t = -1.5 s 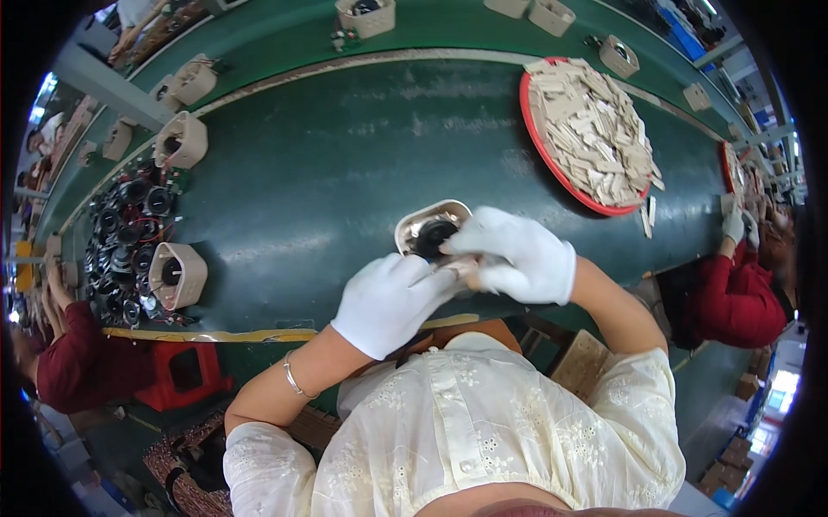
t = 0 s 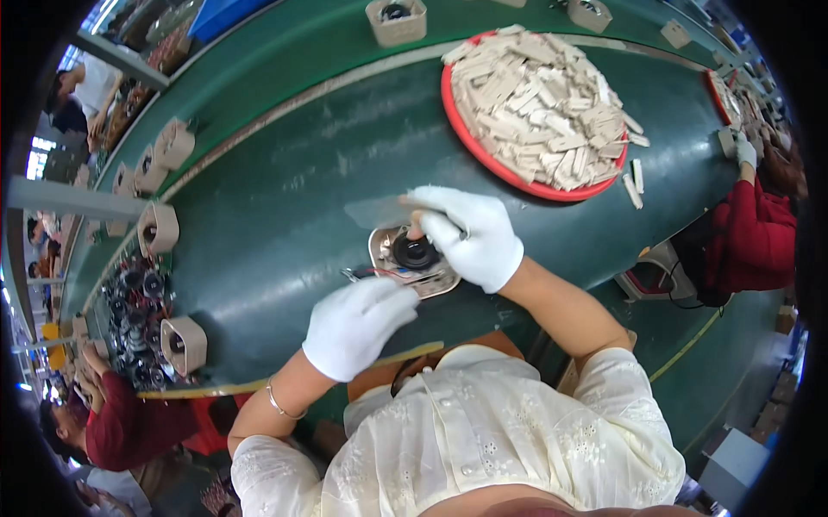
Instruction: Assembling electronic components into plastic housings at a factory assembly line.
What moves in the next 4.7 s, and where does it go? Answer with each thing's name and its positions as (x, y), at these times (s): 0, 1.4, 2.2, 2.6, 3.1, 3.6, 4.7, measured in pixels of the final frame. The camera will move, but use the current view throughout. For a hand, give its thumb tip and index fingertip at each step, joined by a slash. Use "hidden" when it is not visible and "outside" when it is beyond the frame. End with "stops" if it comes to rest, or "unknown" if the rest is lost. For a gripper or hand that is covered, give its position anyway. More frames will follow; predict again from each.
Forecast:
beige speaker housing: (413, 258) (343, 297) (367, 293) (359, 296) (361, 287) (401, 288) (350, 317)
clear plastic sheet: (376, 211) (433, 311) (436, 317) (434, 326) (437, 319) hidden hidden
metal tweezers: (455, 229) hidden (439, 312) hidden hidden hidden hidden
beige plastic strip: (631, 190) (631, 190) (631, 190) (631, 190) (631, 190) (631, 190) (412, 311)
small wired circuit board: (354, 274) (370, 313) hidden hidden hidden hidden hidden
left hand: (396, 312)/(406, 297) (411, 306)/(399, 293) (400, 314)/(409, 296) (404, 325)/(403, 289) (404, 327)/(415, 305) (399, 321)/(393, 302) (410, 342)/(398, 282)
right hand: (429, 216)/(412, 197) (455, 329)/(455, 296) (446, 293)/(443, 290) (442, 302)/(438, 304) (433, 269)/(401, 268) (436, 280)/(416, 282) (445, 302)/(444, 295)

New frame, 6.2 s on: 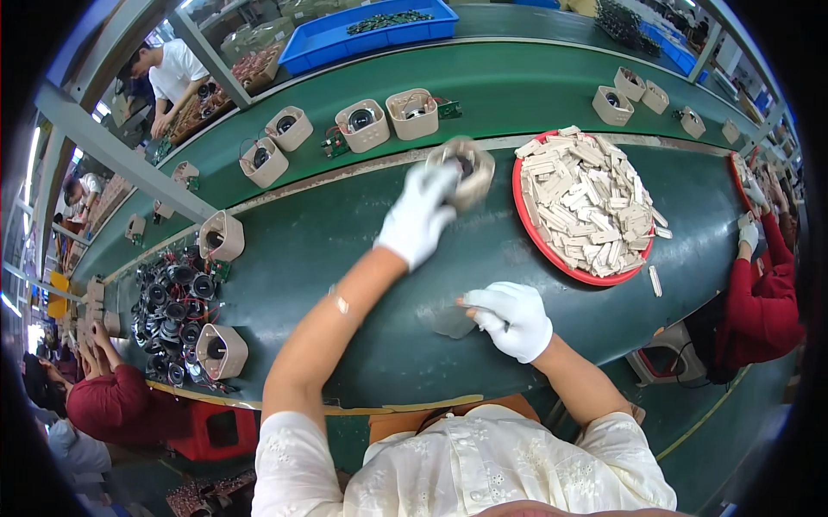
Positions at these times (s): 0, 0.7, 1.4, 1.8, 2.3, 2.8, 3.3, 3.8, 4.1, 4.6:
beige speaker housing: (462, 172) (515, 118) stops
beige speaker housing: (362, 125) (436, 241) (462, 328) (462, 326) (465, 326) (464, 324) (463, 325) stops
clear plastic sheet: (453, 319) (467, 277) (450, 281) (445, 286) (449, 291) (483, 340) (474, 368) (471, 378) (475, 378) (474, 369)
metal tweezers: hidden hidden hidden hidden hidden hidden hidden (493, 390) (482, 367) (487, 362)
small wired circuit board: (334, 143) hidden hidden (438, 378) (432, 370) (427, 363) (466, 355) hidden hidden hidden
left hand: (442, 212)/(451, 177) (415, 276)/(424, 272) (451, 374)/(471, 364) (414, 364)/(422, 353) (438, 378)/(461, 369) (418, 354)/(419, 334) (461, 357)/(448, 352) (449, 366)/(464, 340) (448, 375)/(463, 357) (456, 366)/(462, 335)
right hand: (470, 308)/(464, 296) (497, 285)/(487, 268) (488, 284)/(477, 268) (487, 289)/(475, 272) (488, 296)/(478, 280) (521, 340)/(499, 330) (491, 364)/(488, 337) (489, 365)/(483, 358) (493, 351)/(485, 346) (490, 353)/(485, 349)

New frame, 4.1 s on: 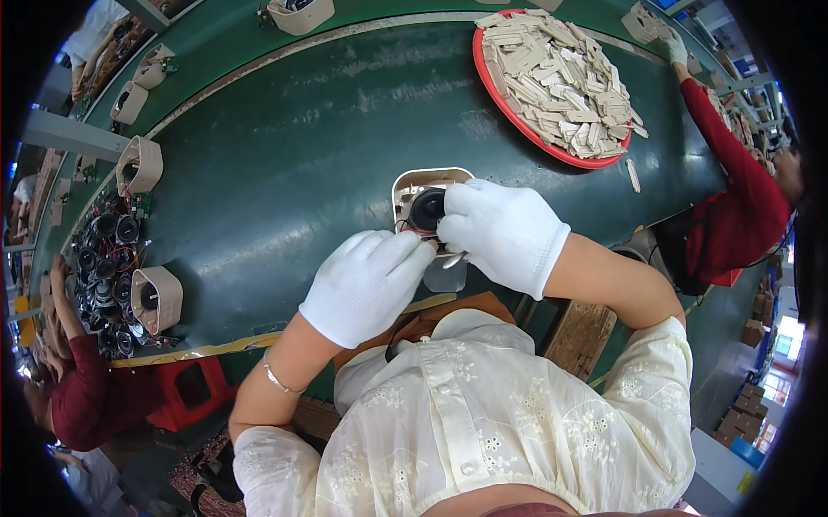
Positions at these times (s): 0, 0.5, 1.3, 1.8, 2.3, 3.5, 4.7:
beige speaker housing: (433, 211) (431, 215) (428, 214) (428, 212) (430, 213) (443, 207) (412, 238)
beige plastic strip: (633, 174) (633, 174) (633, 174) (633, 174) (633, 174) (637, 175) (508, 218)
small wired circuit board: hidden hidden (423, 251) (422, 249) hidden (434, 235) (430, 264)
left hand: (412, 275)/(428, 249) (420, 263)/(424, 222) (419, 267)/(413, 214) (415, 281)/(433, 264) (398, 277)/(426, 241) (414, 264)/(425, 226) (420, 299)/(425, 239)
right hand: (463, 241)/(454, 235) (460, 243)/(454, 239) (462, 249)/(452, 243) (455, 252)/(453, 247) (458, 250)/(456, 247) (633, 168)/(638, 166) (529, 223)/(527, 208)

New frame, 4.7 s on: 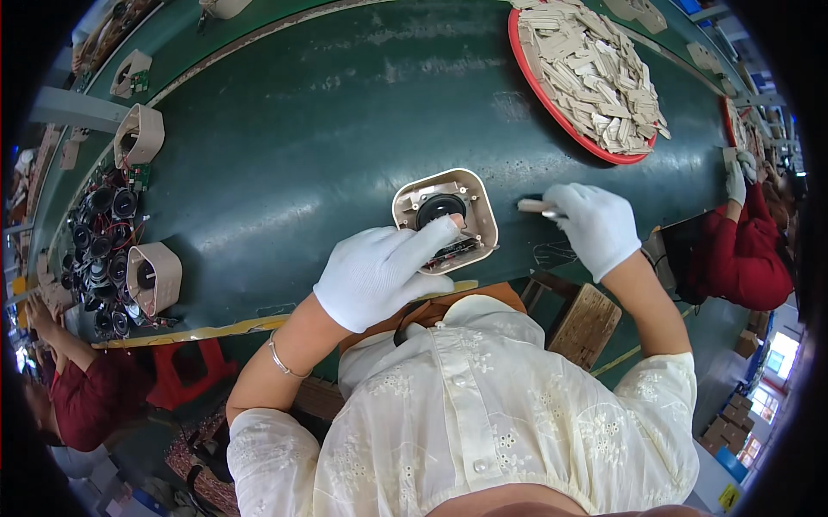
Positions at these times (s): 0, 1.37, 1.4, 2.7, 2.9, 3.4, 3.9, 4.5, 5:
beige speaker housing: (445, 220) (453, 207) (458, 204) outside outside outside outside hidden hidden
beige speaker housing: hidden hidden hidden outside outside (407, 156) (439, 188) (441, 204) (446, 213)
clear plastic sheet: hidden hidden hidden hidden hidden (473, 90) (417, 106) (383, 158) (469, 211)
metal tweezers: hidden hidden hidden hidden (426, 182) (548, 153) (484, 150) (438, 162) hidden
beige plastic strip: (536, 206) (459, 247) (463, 249) hidden hidden hidden hidden hidden hidden
small wired circuit board: hidden hidden hidden hidden hidden hidden (421, 249) (424, 253) (361, 245)
left hand: (441, 284)/(452, 221) (426, 274)/(451, 258) (425, 276)/(444, 260) outside outside (405, 213)/(416, 202) (405, 243)/(398, 231) (396, 266)/(403, 245) (355, 241)/(360, 220)
right hand: (554, 212)/(553, 197) (469, 273)/(453, 232) (468, 285)/(449, 239) (435, 182)/(439, 169) (434, 168)/(440, 157) (515, 121)/(503, 97) (468, 124)/(452, 100) (436, 156)/(402, 142) (521, 208)/(491, 186)

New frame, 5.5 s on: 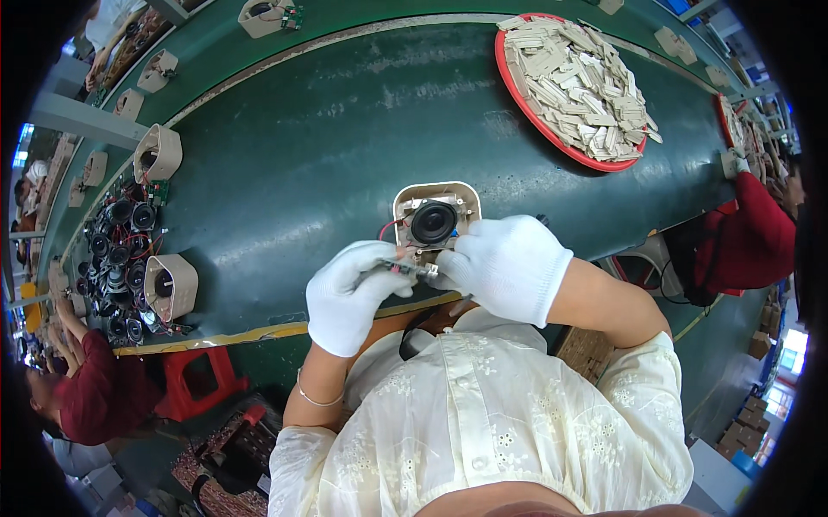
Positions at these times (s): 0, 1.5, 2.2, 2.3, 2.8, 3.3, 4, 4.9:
beige speaker housing: (436, 225) (437, 242) (437, 243) (438, 242) (437, 243) (444, 244) (448, 230) (432, 235)
metal tweezers: hidden (466, 305) (464, 303) (465, 301) (457, 301) (459, 306) (537, 244) (581, 232)
small wired circuit board: (411, 269) (430, 274) (430, 275) (431, 274) hidden hidden hidden (451, 263)
left hand: (394, 273)/(392, 248) (421, 291)/(423, 237) (422, 298)/(415, 236) (424, 300)/(411, 237) (422, 311)/(437, 293) (415, 302)/(435, 269) (438, 295)/(452, 259) (434, 294)/(445, 249)
right hand: (470, 281)/(458, 263) (469, 276)/(461, 277) (468, 278)/(459, 276) (468, 278)/(460, 277) (464, 281)/(462, 274) (468, 281)/(466, 275) (497, 230)/(467, 236) (529, 206)/(496, 221)

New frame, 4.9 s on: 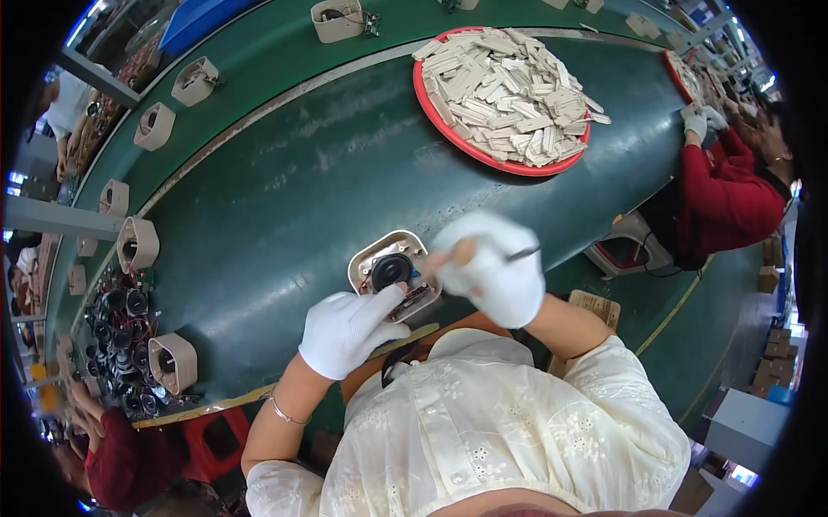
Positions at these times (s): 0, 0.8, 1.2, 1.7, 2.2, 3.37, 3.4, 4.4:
beige speaker housing: (393, 274) (381, 257) (381, 261) (376, 263) (372, 271) (368, 260) (369, 259) (303, 26)
beige speaker housing: (336, 18) (336, 18) (336, 18) (336, 18) (336, 18) hidden hidden outside
metal tweezers: (520, 255) (561, 143) (526, 169) (478, 204) (431, 238) hidden hidden (415, 201)
beige plastic strip: hidden hidden hidden hidden (435, 231) (390, 286) (391, 287) hidden
small wired circuit board: (414, 299) (409, 284) (406, 277) (398, 282) (388, 293) hidden hidden hidden
left hand: (404, 329)/(404, 287) (394, 312)/(398, 277) (380, 314)/(396, 289) (378, 317)/(391, 292) (384, 320)/(365, 272) (376, 315)/(391, 297) (376, 317)/(388, 299) (440, 2)/outside
right hand: (458, 243)/(434, 261) (521, 129)/(512, 132) (494, 80)/(482, 68) (481, 126)/(476, 115) (462, 234)/(456, 224) (415, 285)/(381, 272) (418, 295)/(381, 279) (404, 184)/(398, 176)

